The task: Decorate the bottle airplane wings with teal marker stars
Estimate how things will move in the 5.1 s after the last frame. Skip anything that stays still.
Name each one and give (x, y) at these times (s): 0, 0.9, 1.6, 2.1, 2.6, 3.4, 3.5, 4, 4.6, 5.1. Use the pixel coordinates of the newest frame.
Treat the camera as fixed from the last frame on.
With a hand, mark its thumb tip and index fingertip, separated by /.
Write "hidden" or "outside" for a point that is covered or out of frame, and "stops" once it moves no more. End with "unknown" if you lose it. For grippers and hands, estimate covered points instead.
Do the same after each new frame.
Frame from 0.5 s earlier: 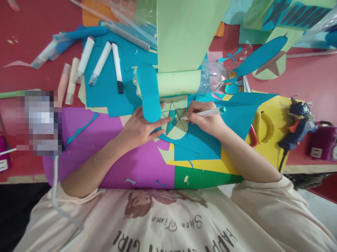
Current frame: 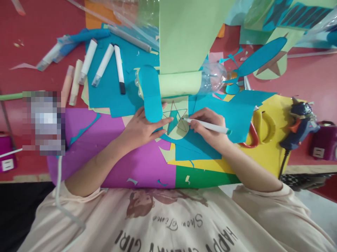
white marker with teal end: (207, 125) (204, 127) (203, 126) (201, 128) (202, 126) (202, 126) (202, 124) (202, 125) (204, 116) (203, 117)
right hand: (189, 121)/(191, 122) (186, 123)/(188, 126) (185, 123)/(187, 127) (183, 125)/(186, 128) (183, 123)/(186, 126) (183, 122)/(186, 125) (184, 120)/(187, 123) (183, 122)/(185, 125) (182, 113)/(187, 115) (184, 115)/(186, 119)

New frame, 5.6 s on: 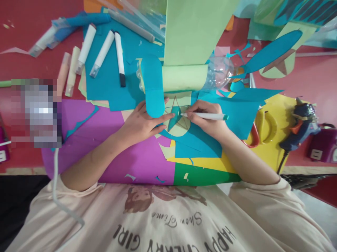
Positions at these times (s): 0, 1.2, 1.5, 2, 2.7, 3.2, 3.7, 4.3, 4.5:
right hand: (186, 113)/(188, 117) (184, 114)/(186, 117) (189, 112)/(189, 116) (191, 111)/(190, 115) (178, 114)/(188, 122) (183, 112)/(191, 120) (179, 116)/(189, 123) (180, 118)/(190, 123) (182, 120)/(193, 125)

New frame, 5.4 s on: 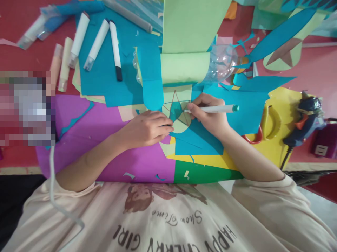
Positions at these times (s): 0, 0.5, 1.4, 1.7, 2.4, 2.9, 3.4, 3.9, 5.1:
white marker with teal end: (212, 109) (212, 108) (210, 113) (218, 106) (207, 116) (208, 115) (208, 115) stops
right hand: (184, 104)/(192, 113) (187, 109)/(195, 116) (188, 118)/(199, 123) (197, 97)/(195, 116) (183, 115)/(190, 120) (184, 116)/(189, 121) (186, 112)/(190, 117) (184, 112)/(192, 120) (183, 109)/(193, 117)

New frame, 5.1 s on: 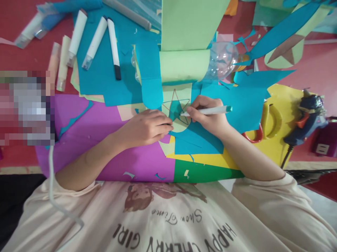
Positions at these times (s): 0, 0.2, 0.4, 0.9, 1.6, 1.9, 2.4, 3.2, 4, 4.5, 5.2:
right hand: (182, 107)/(192, 116) (183, 109)/(193, 118) (182, 109)/(194, 118) (185, 108)/(193, 117) (184, 106)/(194, 114) (184, 108)/(195, 116) (191, 106)/(196, 114) (187, 112)/(196, 119) (189, 108)/(196, 115) (188, 112)/(197, 118) (187, 106)/(196, 114)

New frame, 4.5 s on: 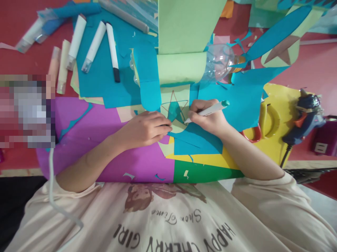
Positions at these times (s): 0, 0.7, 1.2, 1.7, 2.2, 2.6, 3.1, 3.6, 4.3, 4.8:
right hand: (187, 113)/(196, 119) (186, 107)/(194, 114) (186, 114)/(196, 119) (186, 112)/(195, 119) (188, 105)/(196, 113) (186, 103)/(194, 111) (188, 105)/(196, 112) (189, 110)/(197, 115) stops

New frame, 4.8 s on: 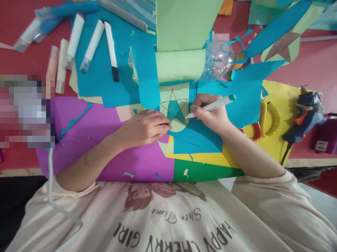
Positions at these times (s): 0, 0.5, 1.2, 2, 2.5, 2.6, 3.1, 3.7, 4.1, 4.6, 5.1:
white marker with teal end: (212, 106) (209, 109) (209, 109) (207, 101) (204, 104) (204, 104) (199, 98) (198, 97) (197, 97) (197, 102) (198, 97)
left hand: (166, 130)/(170, 131) (165, 130)/(170, 130) (166, 130)/(170, 130) (166, 130)/(170, 130) (166, 130)/(170, 130) (167, 130)/(170, 130) (162, 116)/(168, 102) (164, 115)/(167, 92) stops
right hand: (190, 110)/(198, 115) (188, 111)/(198, 115) (189, 113)/(198, 118) (189, 98)/(187, 100) (184, 101)/(185, 102) (184, 102)/(185, 101) (185, 95)/(183, 95) (184, 95)/(183, 94) (182, 95)/(181, 96) (180, 101)/(178, 104) (184, 95)/(182, 94)

